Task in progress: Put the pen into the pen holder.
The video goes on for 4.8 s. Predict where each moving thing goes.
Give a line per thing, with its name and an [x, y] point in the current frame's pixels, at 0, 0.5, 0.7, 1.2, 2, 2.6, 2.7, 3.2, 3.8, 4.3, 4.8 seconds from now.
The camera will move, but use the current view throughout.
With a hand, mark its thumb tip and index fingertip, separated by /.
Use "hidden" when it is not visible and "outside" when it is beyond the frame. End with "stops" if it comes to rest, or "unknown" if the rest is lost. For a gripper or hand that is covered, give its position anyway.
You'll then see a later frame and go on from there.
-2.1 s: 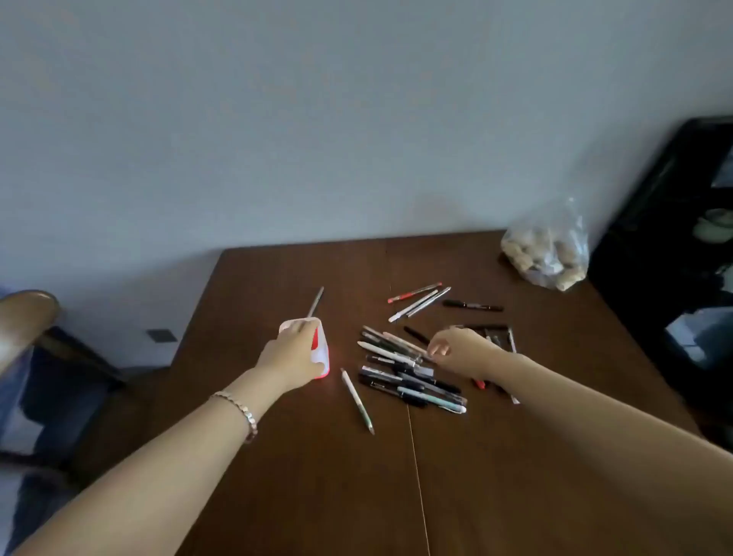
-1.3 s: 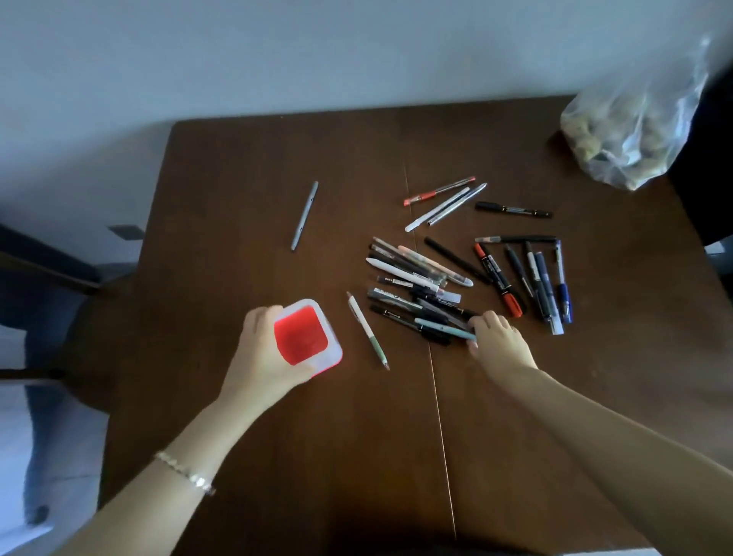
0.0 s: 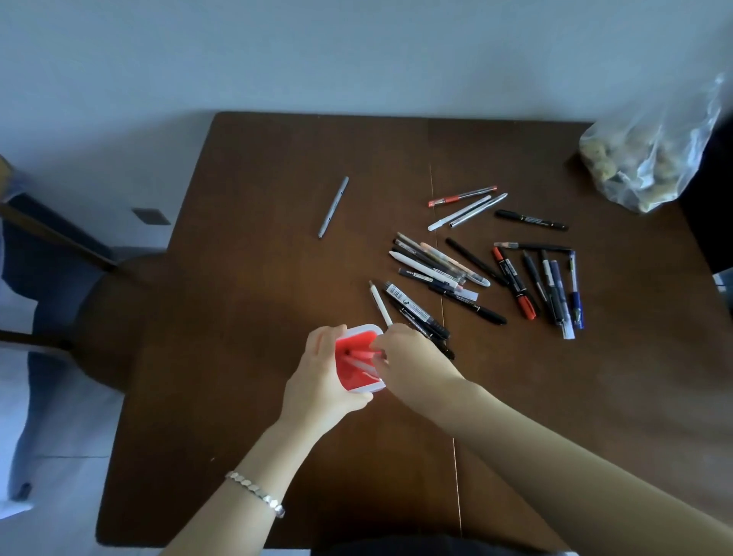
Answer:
red and white pen holder: [360, 359] [361, 359] [362, 360] [361, 360] [363, 360] [359, 361] [359, 361] [357, 359] [357, 359] [351, 362] [423, 327]
mint and grey pen bunch: [364, 361] [370, 365] [370, 363] [371, 364] [375, 369] [376, 374] [376, 373] [375, 372] [375, 373] [405, 361] [437, 349]
white pen with green grip: [380, 305] [380, 305] [380, 305] [388, 302] [333, 353] [347, 345] [347, 346] [347, 345] [346, 346] [341, 348] [408, 308]
black marker: [426, 332] [426, 332] [399, 313] [401, 299] [397, 350] [373, 358] [372, 359] [371, 356] [370, 357] [403, 345] [441, 333]
grey marker with white label: [416, 310] [416, 310] [416, 310] [416, 310] [416, 310] [416, 310] [411, 308] [469, 302] [419, 321] [362, 345] [441, 331]
black pen with grip: [473, 306] [473, 306] [473, 306] [473, 306] [473, 306] [473, 306] [473, 306] [473, 306] [404, 319] [423, 316] [443, 313]
left hand: [379, 389]/[354, 324] [374, 389]/[347, 326] [375, 388]/[347, 326] [388, 394]/[349, 321] [353, 350]/[347, 335] [369, 400]/[342, 327] [369, 395]/[343, 326] [368, 396]/[344, 328] [371, 396]/[345, 329] [374, 398]/[347, 329] [424, 363]/[412, 285]
right hand: [369, 350]/[373, 356] [432, 343]/[429, 333] [409, 334]/[409, 317] [394, 323]/[402, 338] [397, 342]/[389, 342] [441, 335]/[430, 321] [430, 334]/[428, 314] [486, 318]/[490, 303] [430, 340]/[418, 329] [361, 349]/[362, 325] [425, 378]/[433, 295]

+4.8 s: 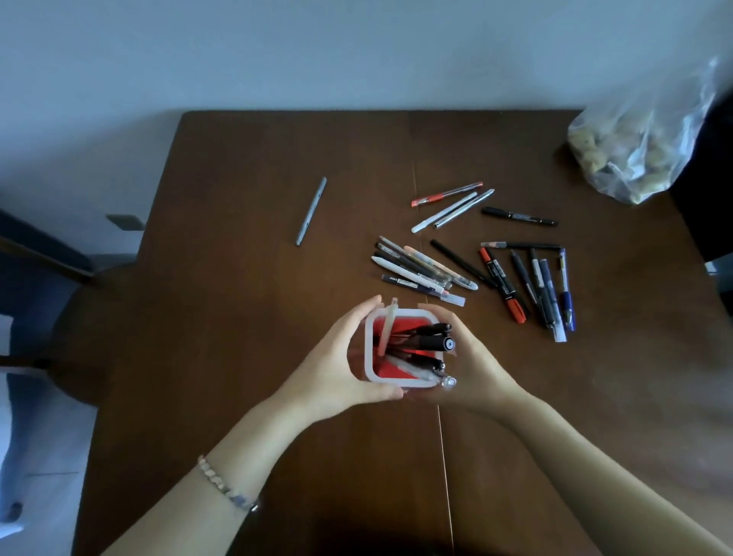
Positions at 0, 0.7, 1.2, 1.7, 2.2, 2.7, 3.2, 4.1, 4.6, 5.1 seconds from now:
red and white pen holder: [403, 347] [499, 309] [511, 350] [507, 368] [538, 373] [534, 363] [515, 373] [523, 376] [513, 373] [520, 370]
mint and grey pen bunch: [419, 371] [513, 330] [521, 375] hidden hidden hidden hidden hidden hidden hidden
white pen with green grip: [387, 327] [494, 288] [498, 325] hidden hidden hidden hidden hidden hidden hidden
black marker: [419, 361] [516, 322] [521, 365] hidden hidden hidden hidden hidden hidden hidden
grey marker with white label: [426, 343] [535, 303] [543, 350] hidden hidden hidden hidden hidden hidden hidden
black pen with grip: [425, 330] [554, 256] [589, 318] hidden hidden hidden hidden hidden hidden hidden
silver pen: [312, 211] [337, 227] [501, 307] [504, 345] [529, 348] [525, 340] [506, 356] hidden hidden hidden
white and navy pen bunch: [417, 282] [417, 282] [417, 282] [417, 282] [417, 282] [428, 299] [449, 319] [474, 353] [484, 367] [491, 368]
clear grey pen bunch: [412, 259] [412, 259] [412, 259] [412, 259] [412, 259] [412, 259] [412, 259] [412, 259] [412, 259] [421, 285]
left hand: [405, 387]/[390, 303] [317, 247]/[308, 248] [476, 320]/[457, 317] [511, 348]/[504, 328] [425, 299]/[424, 273] [401, 301]/[404, 296] [476, 328]/[475, 309] [512, 362]/[521, 329] [431, 285]/[440, 248] [406, 285]/[407, 276]
right hand: [408, 400]/[415, 309] [493, 352]/[518, 283] [501, 404]/[522, 321] [484, 411]/[521, 334] [520, 417]/[558, 345] [521, 406]/[557, 335] [503, 414]/[532, 345] [497, 412]/[535, 352] [499, 411]/[531, 345] [508, 407]/[531, 344]

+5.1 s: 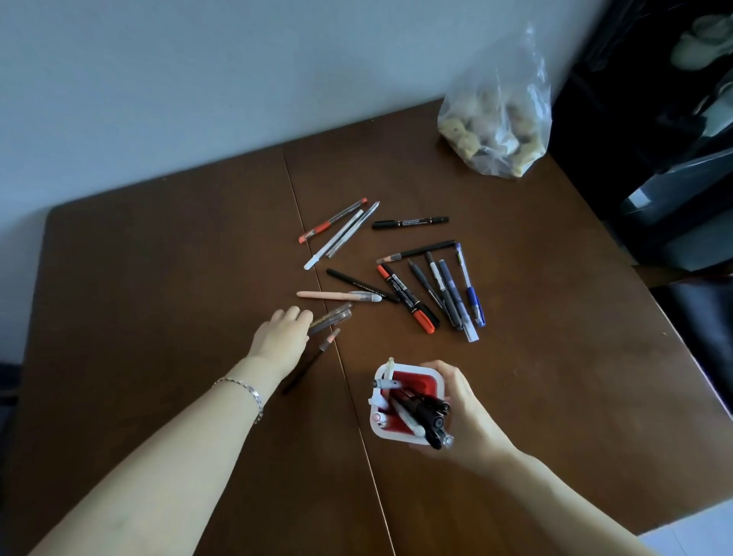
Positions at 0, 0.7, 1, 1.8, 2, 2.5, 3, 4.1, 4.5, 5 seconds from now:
red and white pen holder: [408, 404] [407, 404] [427, 407] [422, 406] [418, 406] [414, 404] [433, 399] [428, 366] [396, 403] [393, 405]
white and navy pen bunch: [379, 409] [381, 406] hidden hidden hidden hidden [402, 403] [399, 377] hidden hidden
clear grey pen bunch: [328, 321] [277, 375] [389, 388] [415, 390] [390, 389] hidden hidden hidden hidden hidden
black brush pen with clear cap: [310, 361] [310, 361] [310, 361] hidden hidden hidden [371, 405] [316, 344] [326, 385] [350, 402]
peach pen: [339, 296] [339, 296] [339, 296] [339, 296] [339, 296] [339, 296] [339, 296] [325, 323] [327, 369] [347, 396]
left hand: [306, 330]/[307, 318] [294, 348]/[315, 390] [421, 386]/[436, 391] [430, 390]/[417, 358] [409, 396]/[403, 356] [401, 419]/[396, 359] [359, 430]/[340, 413] [324, 347]/[326, 338] [352, 371]/[342, 351] [365, 391]/[357, 355]
right hand: [405, 446]/[416, 371] [409, 449]/[418, 378] [407, 442]/[418, 377] [403, 443]/[421, 372] [405, 445]/[418, 377] [406, 449]/[420, 366] [435, 446]/[447, 358] [429, 408]/[437, 329] [402, 446]/[400, 360] [401, 453]/[398, 363]

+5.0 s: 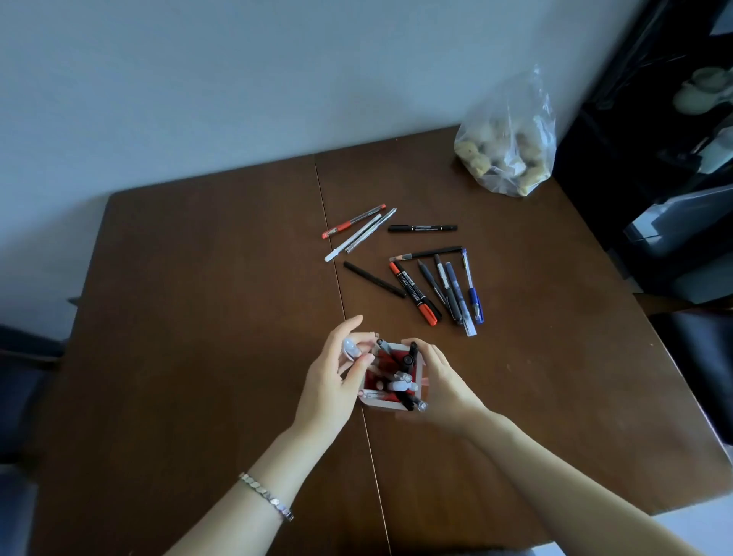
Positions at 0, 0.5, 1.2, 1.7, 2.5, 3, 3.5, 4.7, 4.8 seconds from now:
blue pen bunch: [466, 292] [466, 292] [471, 285] [461, 375] [429, 369] [413, 366] [412, 366] [399, 393] [400, 387]
dark pen bunch: [440, 288] [440, 288] [440, 288] [440, 288] [440, 288] [429, 279] [470, 333] hidden hidden
left hand: [370, 353]/[366, 316] [409, 387]/[396, 331] [394, 406]/[374, 330] [395, 409]/[373, 328] [399, 405]/[364, 333] [397, 403]/[365, 334] [394, 406]/[365, 333] [400, 403]/[362, 330] [401, 400]/[362, 330]
right hand: [396, 417]/[401, 340] [397, 416]/[401, 337] [486, 320]/[489, 303] [474, 376]/[453, 372] [381, 350]/[382, 321] [437, 299]/[450, 296] [485, 345]/[473, 348] [386, 398]/[400, 351] [377, 396]/[405, 336]

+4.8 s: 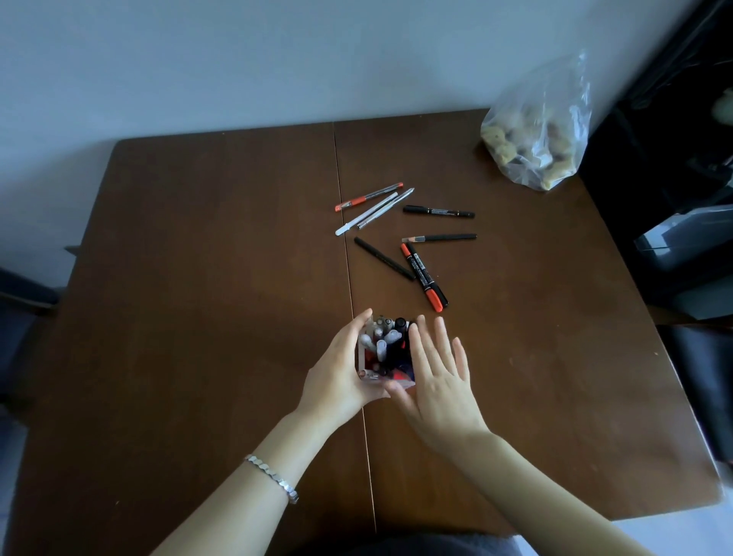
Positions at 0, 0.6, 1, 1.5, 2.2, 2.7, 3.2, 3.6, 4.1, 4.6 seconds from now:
red and white pen holder: [385, 353] [389, 354] [388, 354] [390, 357] [379, 354] [397, 355] [502, 286] [506, 281] [509, 280] [470, 309]
blue pen bunch: [404, 368] [414, 365] [413, 364] [414, 364] [419, 360] [423, 356] [527, 299] [531, 300] [528, 298] [491, 325]
red and black marker bunch: [424, 276] [422, 273] [454, 286] [463, 346] [430, 341] [410, 338] [520, 278] [526, 281] [525, 278] [486, 304]
slim black pen: [384, 259] [384, 259] [384, 259] [384, 259] [384, 259] [384, 259] [388, 257] [377, 254] [415, 233] [315, 238]
black brush pen with clear cap: [439, 238] [439, 238] [439, 238] [439, 238] [439, 238] [439, 238] [439, 238] [439, 238] [447, 236] [377, 230]
left hand: [405, 381]/[371, 307] [397, 389]/[374, 313] [396, 388]/[375, 313] [396, 394]/[374, 313] [402, 388]/[374, 312] [411, 381]/[391, 311] [387, 241]/[373, 251] [383, 240]/[379, 253] [423, 240]/[417, 241] [345, 237]/[345, 235]
right hand: [383, 374]/[415, 319] [433, 296]/[442, 277] [460, 314]/[459, 315] [477, 346]/[461, 359] [377, 350]/[384, 318] [413, 406]/[417, 315] [478, 307]/[506, 262] [488, 314]/[518, 262] [500, 309]/[520, 261] [452, 340]/[480, 287]

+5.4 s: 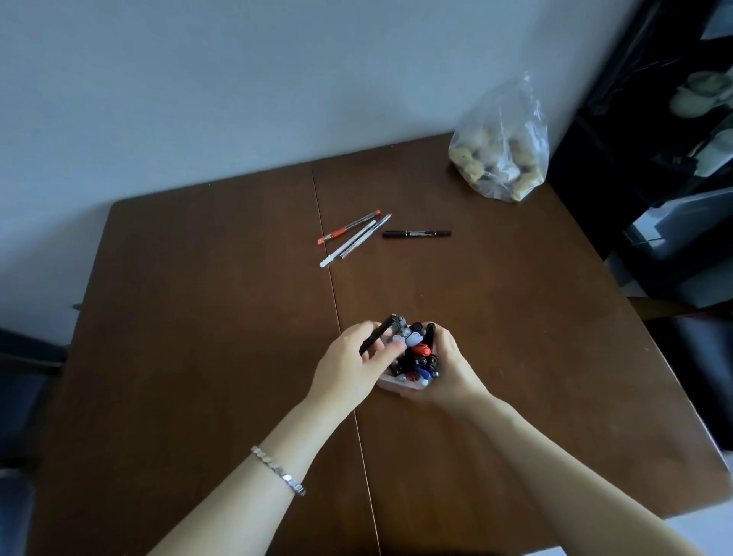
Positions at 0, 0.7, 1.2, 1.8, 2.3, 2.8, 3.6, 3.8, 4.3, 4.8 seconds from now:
red and white pen holder: [408, 360] [405, 357] [404, 357] [398, 348] [338, 298] [323, 292] [328, 297] stops
blue pen bunch: [423, 374] [422, 373] [422, 373] [418, 364] [359, 306] [344, 299] hidden hidden hidden hidden
red and black marker bunch: [420, 351] [421, 351] [421, 350] [413, 343] [351, 290] [336, 284] hidden hidden hidden hidden
slim black pen: [376, 335] [345, 335] [378, 358] hidden hidden hidden hidden hidden hidden hidden
black twin-tip marker: [417, 234] [417, 234] [417, 234] [417, 234] [417, 234] [380, 235] [394, 235] [354, 270] [357, 291] [376, 256]
clear white pen: [366, 235] [366, 235] [366, 235] [366, 235] [366, 235] [356, 243] [358, 252] [338, 274] [341, 281] [343, 287]
left hand: [398, 340]/[392, 343] [358, 317]/[354, 317] [372, 334]/[379, 313] [392, 386]/[376, 304] [344, 328]/[331, 270] [333, 320]/[305, 264] [337, 284]/[337, 282] [338, 290]/[338, 277] [335, 287]/[327, 256] [331, 282]/[324, 253]
right hand: [385, 384]/[412, 333] [390, 387]/[415, 332] [390, 389]/[415, 331] [393, 387]/[407, 319] [411, 229]/[405, 210] [366, 238]/[350, 234] [373, 235]/[363, 212] [345, 273]/[328, 247] [346, 293]/[337, 275] [379, 233]/[376, 208]

